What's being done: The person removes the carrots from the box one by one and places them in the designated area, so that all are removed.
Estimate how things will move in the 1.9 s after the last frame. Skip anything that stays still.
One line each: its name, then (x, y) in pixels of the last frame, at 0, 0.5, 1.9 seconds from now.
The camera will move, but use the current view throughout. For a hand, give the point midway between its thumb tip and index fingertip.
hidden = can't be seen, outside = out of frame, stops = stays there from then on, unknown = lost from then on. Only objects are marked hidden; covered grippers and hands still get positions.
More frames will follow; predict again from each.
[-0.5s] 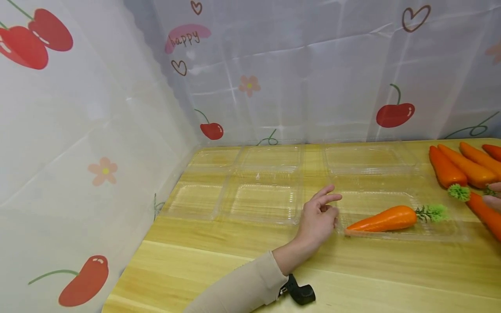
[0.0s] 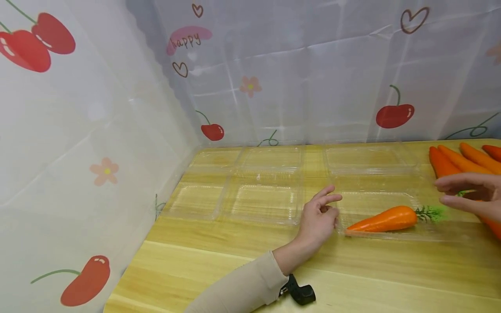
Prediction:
right hand: (438, 187) (409, 194) (394, 218)

